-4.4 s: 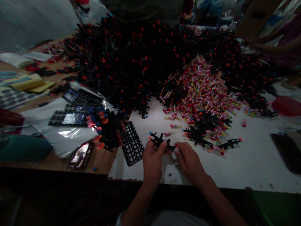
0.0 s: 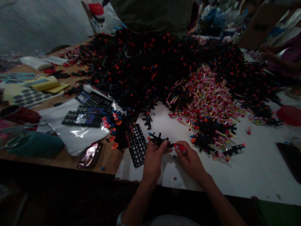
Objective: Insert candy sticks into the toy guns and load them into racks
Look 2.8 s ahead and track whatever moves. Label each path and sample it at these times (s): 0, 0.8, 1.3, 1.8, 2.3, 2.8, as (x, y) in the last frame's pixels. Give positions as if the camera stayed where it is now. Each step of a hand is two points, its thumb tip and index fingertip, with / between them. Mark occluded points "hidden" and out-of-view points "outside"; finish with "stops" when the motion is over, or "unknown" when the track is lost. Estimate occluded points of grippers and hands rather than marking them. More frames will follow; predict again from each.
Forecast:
black toy gun: (160, 141) (162, 142) (168, 144) hidden hidden hidden
pink candy sticks: (181, 148) (183, 149) (183, 160) (172, 161) (183, 129) (203, 129)
left hand: (167, 141)/(163, 139) (173, 143)/(166, 142) (177, 146)/(173, 143) (147, 138)/(147, 135) (147, 137)/(146, 137) (194, 136)/(191, 131)
right hand: (177, 150)/(175, 147) (180, 151)/(177, 150) (181, 155)/(182, 155) (178, 155)/(175, 153) (188, 127)/(185, 124) (195, 126)/(192, 132)

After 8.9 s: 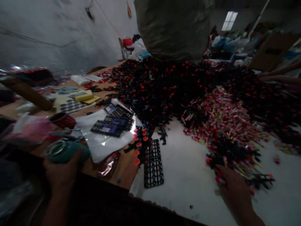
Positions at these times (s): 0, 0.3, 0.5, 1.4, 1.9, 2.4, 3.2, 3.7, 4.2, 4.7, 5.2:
teal bottle: (66, 153) (75, 151) stops
black toy gun: hidden hidden hidden hidden hidden hidden (186, 147) (199, 162) (195, 168) stops
bunch of toy guns with candy: (230, 157) (230, 157) (230, 157) (280, 148) (277, 156) stops
pink candy sticks: (220, 180) (220, 177) (203, 153) hidden hidden (215, 146) (223, 158) (231, 170) (214, 179) (213, 180) (210, 186)
right hand: (221, 179)/(218, 167) (220, 169)/(216, 159) (207, 152)/(202, 145) (263, 155)/(258, 143) (211, 144)/(204, 131) (218, 144)/(214, 133) (208, 151)/(207, 153) (218, 166)/(213, 171) (209, 174)/(209, 174) (209, 183)/(208, 175) (210, 185)/(205, 178)

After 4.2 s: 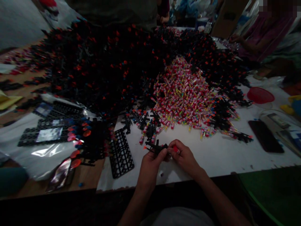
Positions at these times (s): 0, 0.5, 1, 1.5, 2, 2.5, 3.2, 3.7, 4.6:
black toy gun: (157, 148) (155, 149) (155, 149) (154, 150) (208, 123) hidden hidden hidden hidden
black toy gun: hidden hidden hidden hidden hidden hidden (148, 129) (153, 142) (153, 144)
pink candy sticks: (175, 151) (175, 151) (174, 157) (171, 163) (211, 134) hidden hidden hidden hidden
pink candy stick: hidden hidden hidden hidden hidden (172, 128) (163, 134) (171, 143) (168, 148)
left hand: (165, 150)/(165, 148) (164, 149)/(164, 148) (164, 149)/(164, 151) (164, 150)/(164, 154) (153, 132)/(152, 129) (154, 119)/(153, 121) (160, 129)/(161, 129) (158, 143)/(157, 141) (159, 145)/(159, 143)
right hand: (170, 149)/(171, 148) (172, 156)/(172, 149) (174, 157)/(169, 152) (170, 159)/(167, 156) (202, 132)/(207, 123) (173, 130)/(173, 132) (163, 134)/(159, 132) (171, 145)/(169, 144) (171, 147)/(169, 153)

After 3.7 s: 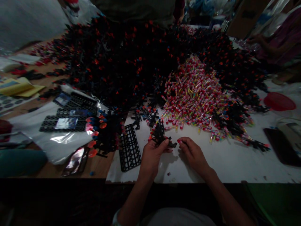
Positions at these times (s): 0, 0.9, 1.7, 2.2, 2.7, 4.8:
black toy gun: (163, 139) (163, 142) (228, 132) hidden hidden hidden
black toy gun: hidden hidden hidden hidden (158, 123) (165, 140)
pink candy stick: (180, 142) (177, 147) hidden hidden hidden hidden
pink candy stick: hidden hidden hidden hidden (174, 127) (177, 144)
left hand: (169, 140)/(167, 139) (169, 143)/(168, 141) (165, 132)/(161, 130) unknown
right hand: (181, 145)/(178, 143) (180, 147)/(178, 152) (214, 134)/(220, 129) (178, 123)/(173, 120) (181, 128)/(178, 126) (181, 147)/(179, 142)

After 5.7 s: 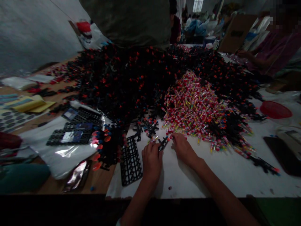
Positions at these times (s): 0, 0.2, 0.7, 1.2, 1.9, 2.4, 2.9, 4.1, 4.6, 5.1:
black toy gun: (163, 144) (162, 147) (168, 149) (174, 144) (161, 157) (167, 154) hidden hidden hidden hidden
black toy gun: hidden hidden hidden hidden hidden hidden hidden (161, 151) (170, 147) hidden
pink candy stick: (171, 136) (174, 140) (182, 153) (191, 150) (178, 158) (181, 160) hidden hidden hidden hidden
pink candy stick: hidden hidden hidden hidden hidden hidden hidden (176, 154) (183, 158) hidden
pink candy stick: hidden hidden hidden hidden hidden hidden hidden hidden (154, 145) (159, 148)
left hand: (159, 151)/(160, 145) (158, 153)/(160, 147) (166, 149)/(166, 144) (172, 156)/(164, 144) (173, 158)/(172, 157) (178, 156)/(178, 156) (154, 132)/(150, 129) (169, 151)/(165, 151) (174, 151)/(173, 150) (153, 141)/(154, 136)
right hand: (174, 142)/(169, 137) (167, 149)/(165, 142) (174, 156)/(177, 156) (183, 150)/(184, 156) (181, 161)/(176, 160) (178, 165)/(179, 153) (194, 137)/(194, 131) (178, 157)/(173, 155) (186, 158)/(185, 159) (166, 145)/(163, 141)

